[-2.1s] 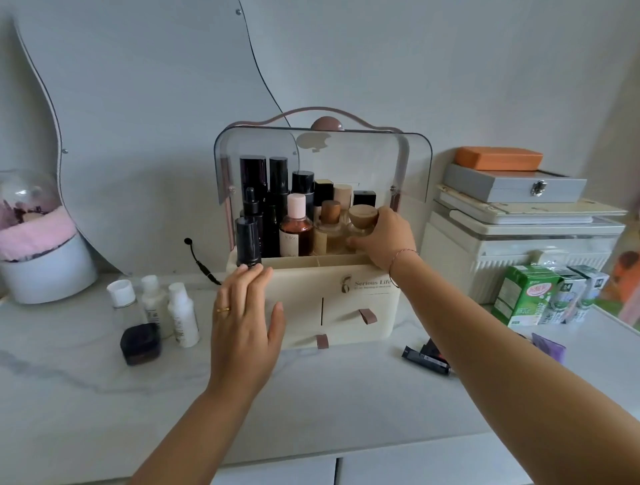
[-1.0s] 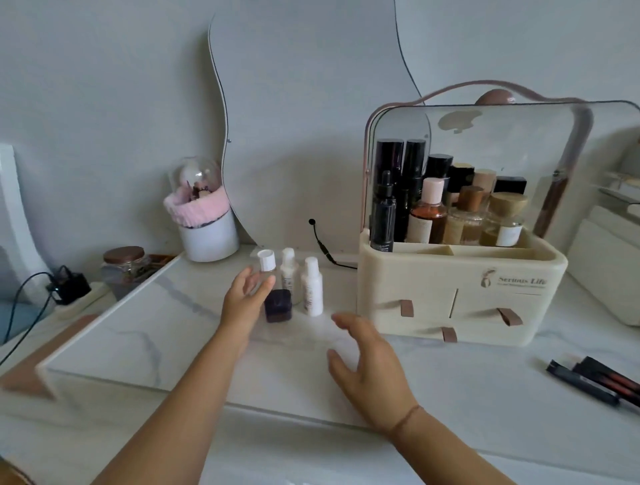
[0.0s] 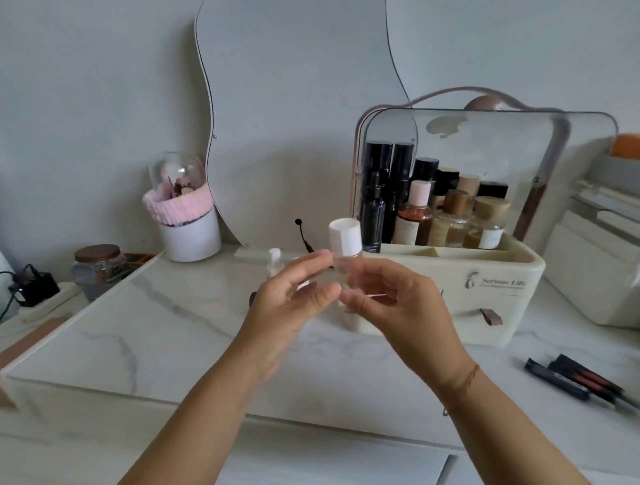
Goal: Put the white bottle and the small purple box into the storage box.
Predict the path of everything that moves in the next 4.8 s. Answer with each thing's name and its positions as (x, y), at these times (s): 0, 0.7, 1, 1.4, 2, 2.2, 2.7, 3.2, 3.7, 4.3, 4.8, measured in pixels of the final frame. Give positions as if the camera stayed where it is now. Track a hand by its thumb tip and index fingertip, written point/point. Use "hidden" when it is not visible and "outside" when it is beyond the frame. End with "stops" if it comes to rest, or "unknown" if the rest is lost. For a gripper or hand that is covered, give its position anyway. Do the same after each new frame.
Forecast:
small clear bottle with white cap: (347, 262) (397, 223) (405, 225) stops
small white bottle: (300, 285) (300, 285) (300, 285) (300, 285) (299, 285) (299, 285) (465, 228) (479, 228) stops
small white bottle: (274, 264) (274, 264) (274, 264) (278, 272) (253, 269) (258, 273) (394, 275) (463, 244) (541, 221) (513, 232) (515, 232)
small dark purple box: (254, 299) (254, 299) (254, 299) (254, 299) (254, 299) (254, 299) (254, 299) (254, 299) (254, 299) (254, 299) (281, 305)
left hand: (337, 283)/(338, 255) (344, 278)/(339, 257) (267, 264)/(257, 251) (284, 273)/(285, 266) (258, 264)/(254, 250) (263, 270)/(258, 252) (404, 282)/(390, 247) (477, 248)/(467, 218) (497, 289)/(487, 243) (456, 302)/(459, 256) (306, 310)/(296, 283)
right hand: (339, 292)/(340, 263) (388, 244)/(395, 237) (394, 245)/(407, 247) (391, 279)/(388, 256) (290, 290)/(305, 269) (291, 292)/(293, 274) (450, 240)/(459, 230) (503, 249)/(501, 221) (518, 244)/(526, 244) (493, 243)/(502, 239) (479, 340)/(478, 335)

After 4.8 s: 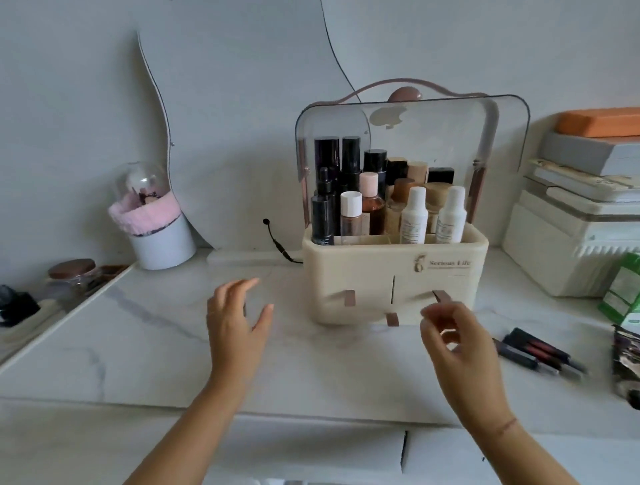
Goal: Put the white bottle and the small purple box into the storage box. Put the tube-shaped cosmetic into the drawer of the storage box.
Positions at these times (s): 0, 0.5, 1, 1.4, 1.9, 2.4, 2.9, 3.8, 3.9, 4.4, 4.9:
small dark purple box: (248, 309) (269, 310) (366, 283) (379, 224) (369, 231) (370, 238) stops
cream drawer with pink tab: (352, 292) (352, 292) (352, 292) (352, 292) (352, 292) (352, 292) (352, 292) (348, 294) (349, 300) (351, 317) (353, 324)
cream drawer with pink tab: (434, 290) (434, 290) (434, 290) (434, 290) (434, 290) (434, 290) (434, 290) (434, 290) (434, 290) (446, 303) (461, 327)
left hand: (267, 307)/(254, 282) (287, 326)/(274, 295) (375, 303)/(354, 256) (346, 274)/(326, 239) (343, 278)/(328, 237) (340, 282)/(328, 237) (330, 229)/(312, 211) (347, 311)/(353, 314) (346, 322)/(354, 324) (351, 350)/(360, 354) (351, 362)/(363, 364)
right hand: (424, 321)/(420, 316) (382, 350)/(376, 344) (348, 300)/(362, 267) (367, 237)/(378, 210) (364, 235)/(385, 238) (383, 256)/(370, 241) (438, 224)/(447, 211) (424, 319)/(419, 323) (442, 313)/(432, 322) (455, 323)/(444, 329) (475, 363)/(464, 380)

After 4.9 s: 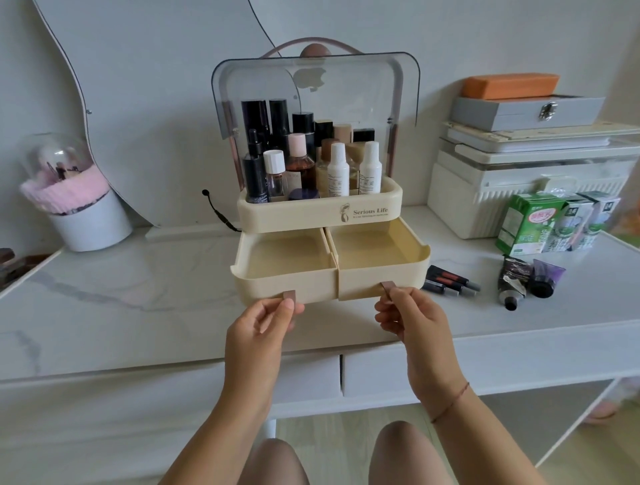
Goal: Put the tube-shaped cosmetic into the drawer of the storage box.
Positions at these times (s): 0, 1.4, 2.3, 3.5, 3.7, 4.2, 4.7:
bunch of slim black cosmetic sticks: (449, 282) (429, 275) (446, 265) (264, 220) (271, 234) (278, 258) (278, 258)
left hand: (286, 299)/(296, 299) (373, 338)/(373, 329) (395, 292)/(391, 264) (255, 233)/(242, 200) (255, 233)/(255, 213) (284, 276)/(280, 249) (286, 280)/(281, 277)
right hand: (390, 287)/(380, 301) (432, 284)/(425, 259) (460, 279)/(451, 258) (269, 236)/(265, 201) (265, 250)/(259, 201) (320, 255)/(315, 234) (360, 274)/(358, 273)

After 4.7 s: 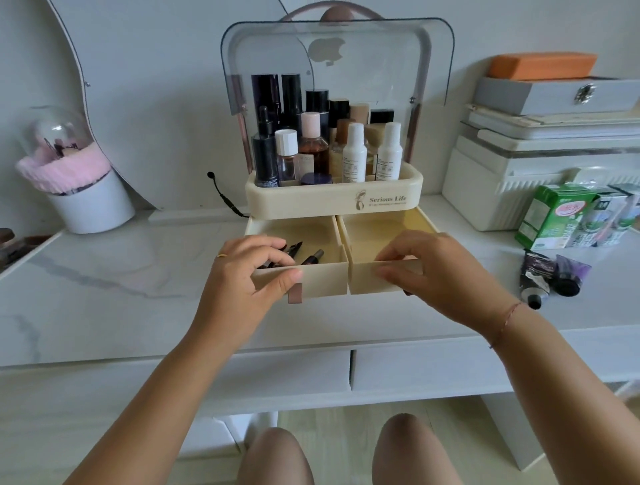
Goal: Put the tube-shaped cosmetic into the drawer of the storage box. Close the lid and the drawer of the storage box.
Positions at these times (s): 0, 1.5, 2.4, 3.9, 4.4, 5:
purple cosmetic tube: (569, 275) (395, 234) (375, 228) (375, 228) hidden hidden
dark metallic cosmetic tube: (535, 278) (535, 278) (548, 250) (396, 219) hidden hidden
cream drawer with pink tab: (298, 263) (298, 263) (298, 263) (295, 241) (298, 234) (299, 235)
cream drawer with pink tab: (390, 252) (390, 252) (390, 252) (385, 234) (379, 229) (376, 229)
left hand: (299, 271)/(293, 267) (352, 278)/(360, 261) (348, 275)/(360, 261) (289, 241)/(242, 209) (284, 239)/(263, 218) (286, 248)/(261, 224)
right hand: (378, 266)/(375, 266) (377, 229)/(384, 226) (547, 251)/(554, 242) (393, 239)/(411, 201) (388, 228)/(398, 200) (382, 232)/(394, 219)

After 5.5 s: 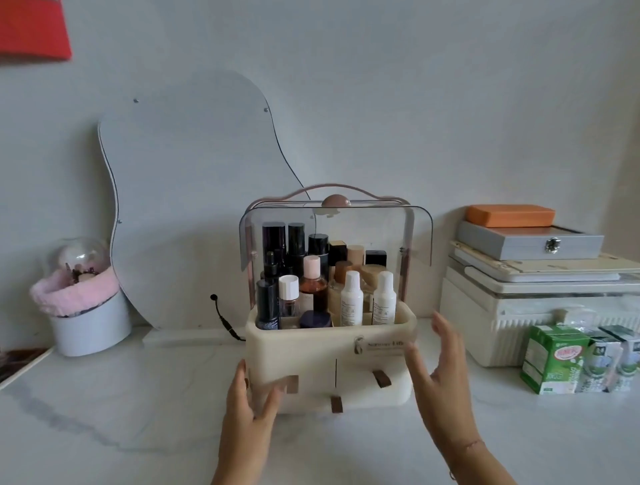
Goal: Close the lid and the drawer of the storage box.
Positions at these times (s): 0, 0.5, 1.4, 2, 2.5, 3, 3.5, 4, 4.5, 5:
cream cosmetic storage box: (331, 337) (331, 337) (331, 337) (331, 337) (331, 337) (331, 337) (331, 337) (333, 336) (364, 326) (402, 311)
clear storage box lid: (336, 237) (336, 237) (336, 237) (336, 237) (336, 237) (334, 239) (334, 263) stops
left hand: (281, 386)/(250, 357) (276, 314)/(272, 294) (270, 307)/(267, 289) (271, 306)/(268, 288) (241, 284)/(235, 265) (237, 260)/(249, 243) (271, 333)/(249, 301) (279, 373)/(259, 346) (321, 368)/(294, 335) (363, 351)/(334, 321)
right hand: (404, 342)/(427, 310) (382, 302)/(385, 296) (345, 271)/(344, 260) (284, 285)/(278, 268) (336, 240)/(332, 228) (415, 262)/(417, 237) (385, 335)/(406, 297) (370, 375)/(392, 337) (401, 362)/(418, 335) (439, 336)/(448, 355)

